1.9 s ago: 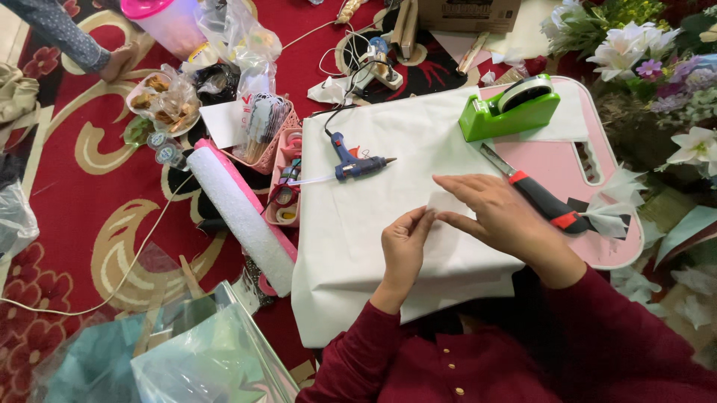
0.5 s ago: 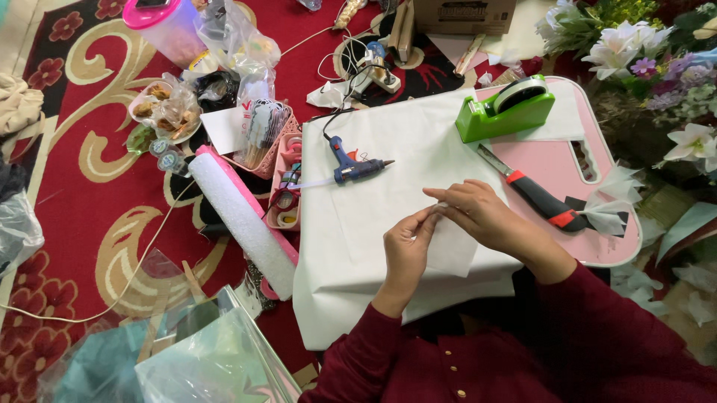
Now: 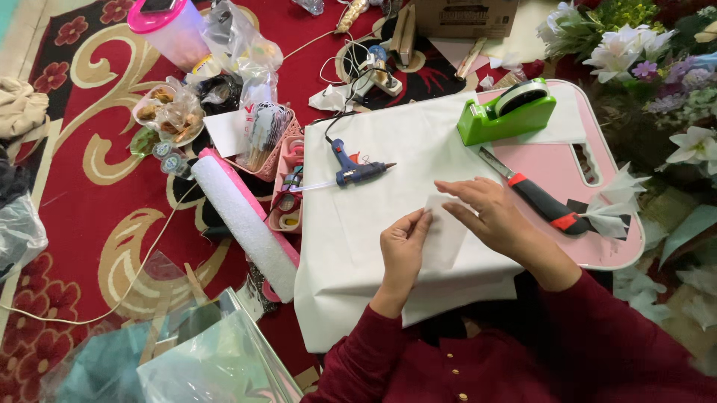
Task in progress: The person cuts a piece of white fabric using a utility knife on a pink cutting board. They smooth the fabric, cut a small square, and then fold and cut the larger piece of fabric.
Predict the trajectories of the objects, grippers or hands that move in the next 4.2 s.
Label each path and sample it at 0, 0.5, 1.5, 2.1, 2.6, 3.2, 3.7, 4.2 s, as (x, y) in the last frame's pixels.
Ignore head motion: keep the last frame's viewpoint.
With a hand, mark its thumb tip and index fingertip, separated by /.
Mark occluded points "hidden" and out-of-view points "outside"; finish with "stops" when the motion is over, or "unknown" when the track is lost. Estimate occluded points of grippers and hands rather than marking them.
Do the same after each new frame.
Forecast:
left hand: (429, 214)/(429, 208) (433, 215)/(431, 209) (441, 213)/(432, 199) (442, 216)/(437, 194) (436, 213)/(433, 190) (432, 212)/(434, 194) (443, 213)/(441, 199) (426, 209)/(435, 208)
right hand: (447, 206)/(440, 191) (444, 209)/(432, 194) (441, 207)/(435, 177) (441, 206)/(436, 178) (444, 203)/(442, 171) (444, 206)/(441, 173) (443, 208)/(440, 176) (449, 208)/(453, 163)

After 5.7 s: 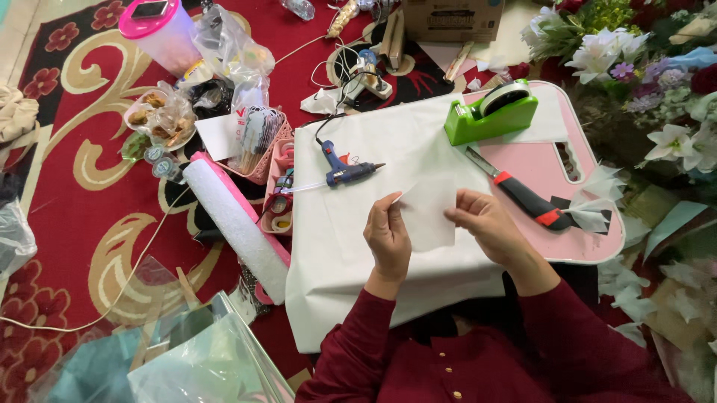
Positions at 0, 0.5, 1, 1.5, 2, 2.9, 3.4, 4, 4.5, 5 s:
small white fabric square: (428, 216) (432, 206) (436, 204) (420, 210) (419, 212) (432, 211) (436, 216) (431, 216) (423, 215) (389, 195)
left hand: (393, 203)/(398, 195) (401, 191)/(411, 191) (421, 196)/(414, 203) (411, 207)/(403, 198) (407, 210)/(401, 197) (405, 202)/(414, 208) (403, 202)/(411, 204) (396, 208)/(402, 205) (389, 213)/(392, 204) (362, 199)/(372, 202)
right hand: (443, 211)/(446, 208) (454, 200)/(459, 204) (454, 200)/(458, 203) (441, 208)/(444, 201) (440, 210)/(435, 196) (452, 201)/(455, 202) (451, 203)/(455, 207) (439, 226)/(439, 225) (442, 234)/(447, 240) (509, 198)/(517, 176)

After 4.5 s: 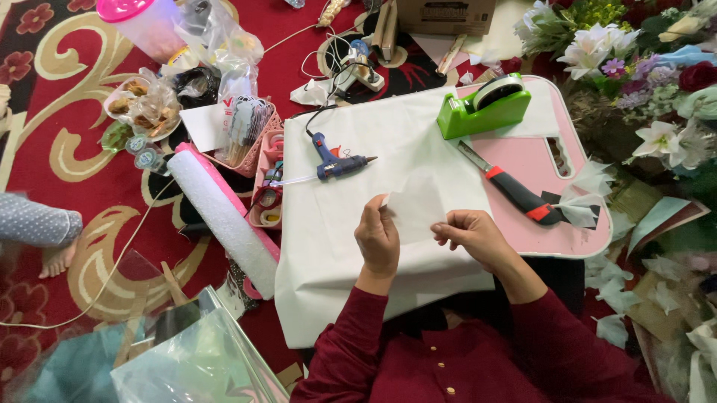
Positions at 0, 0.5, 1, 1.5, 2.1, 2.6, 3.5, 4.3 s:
small white fabric square: (416, 209) (381, 189) (363, 183) (373, 182) (379, 186) (381, 187) (402, 196) (406, 198)
black and red utility knife: (513, 189) (501, 181) (473, 247) (442, 223) (449, 226) (464, 239) (469, 238) (470, 234)
left hand: (381, 208)/(384, 198) (354, 193)/(364, 195) (339, 187)/(348, 196) (335, 193)/(347, 199) (340, 197)/(349, 196) (336, 196)/(346, 193) (359, 199)/(367, 196) (365, 199)/(372, 198)
right hand: (434, 228)/(439, 234) (501, 193)/(508, 170) (482, 267)/(475, 232) (440, 239)/(447, 206) (445, 238)/(454, 209) (461, 250)/(469, 223) (467, 250)/(476, 224) (467, 247)/(477, 221)

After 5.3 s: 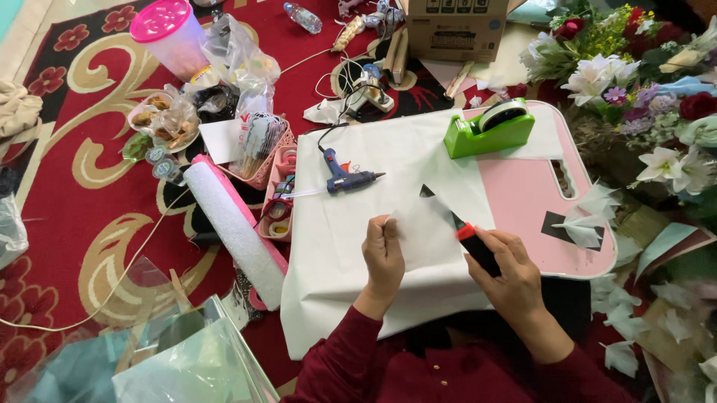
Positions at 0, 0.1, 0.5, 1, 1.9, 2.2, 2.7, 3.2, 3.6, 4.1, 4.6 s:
small white fabric square: (425, 232) (425, 233) (419, 236) (426, 239) (391, 226) (426, 215) (543, 125) (536, 127) (537, 130) (527, 137) (536, 135)
black and red utility knife: (474, 243) (473, 243) (478, 245) (476, 241) (438, 215) (475, 209) stops
green tape dispenser: (490, 131) (490, 131) (490, 131) (490, 131) (490, 131) (490, 131) (490, 131) (502, 121) (505, 123) (500, 108) (507, 123)
left hand: (387, 224)/(396, 230) (386, 225)/(394, 231) (377, 221)/(386, 228) (388, 223)/(395, 231) (354, 217)/(363, 223) (386, 202)/(393, 206) (518, 131)/(482, 96) (514, 150)/(524, 67) (499, 133)/(516, 73) (493, 120)/(487, 52) (505, 133)/(515, 68)
right hand: (468, 254)/(477, 231) (467, 253)/(475, 230) (472, 255)/(482, 231) (471, 251)/(478, 227) (446, 228)/(441, 206) (472, 196)/(449, 193) (570, 130)/(571, 126) (547, 123)/(547, 124) (543, 123)/(545, 126) (539, 126)/(544, 126) (539, 130)/(544, 131)

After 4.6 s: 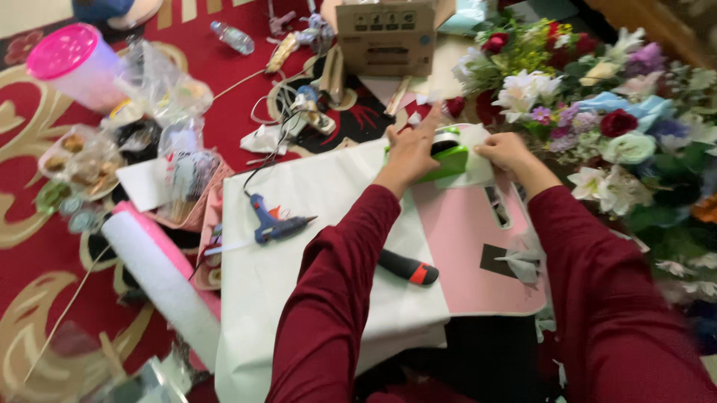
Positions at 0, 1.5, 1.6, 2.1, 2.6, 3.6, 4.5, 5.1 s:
small white fabric square: (473, 159) (464, 220) stops
green tape dispenser: (437, 157) (419, 204) stops
blue hot glue gun: (274, 225) (274, 225) (274, 225) (274, 225) (274, 225) (274, 225) (274, 225) (247, 238)
pink cutting board table: (457, 218) (457, 218) (457, 218) (457, 218) (460, 226) (467, 253) stops
left hand: (435, 168)/(436, 101) (323, 378)/(292, 327) (259, 347)/(226, 327) (244, 386)/(228, 376) (228, 316)/(225, 325) (232, 362)/(227, 359) (329, 384)/(301, 337) (343, 393)/(319, 345)
right hand: (474, 153)/(480, 153) (412, 275)/(416, 252) (423, 288)/(424, 277) (471, 339)/(460, 325) (495, 310)/(476, 308) (508, 335)/(499, 323) (303, 308)/(289, 287) (254, 246)/(239, 245)

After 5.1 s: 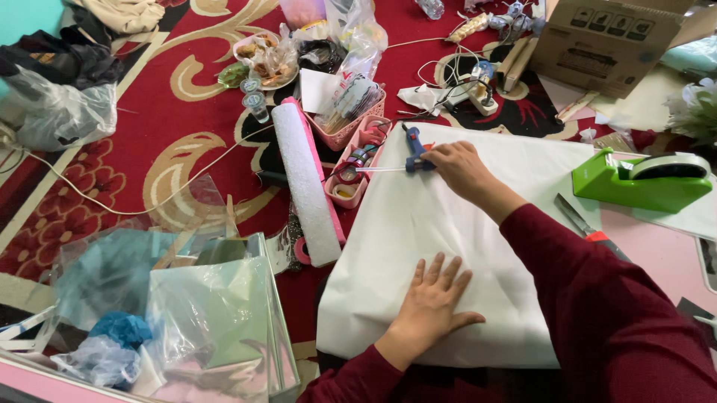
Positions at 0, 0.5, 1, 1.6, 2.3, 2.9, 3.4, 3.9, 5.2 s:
large translucent white fabric sheet: (482, 252) (482, 252) (482, 252) (506, 259) (508, 269) (547, 297) (557, 309) (586, 360) (499, 252)
left hand: (482, 320)/(468, 270) (466, 327)/(470, 293) (416, 311)/(452, 299) (452, 289)/(447, 293) (418, 255)/(433, 235) (465, 298)/(454, 253) (536, 354)/(557, 370) (517, 380)/(520, 380) (441, 256)/(424, 236)
right hand: (433, 164)/(420, 157) (523, 208)/(507, 191) (585, 354)/(597, 315) (574, 371)/(578, 317) (592, 303)/(606, 269) (616, 321)/(625, 315) (636, 330)/(647, 308) (664, 345)/(661, 333) (559, 244)/(570, 226)

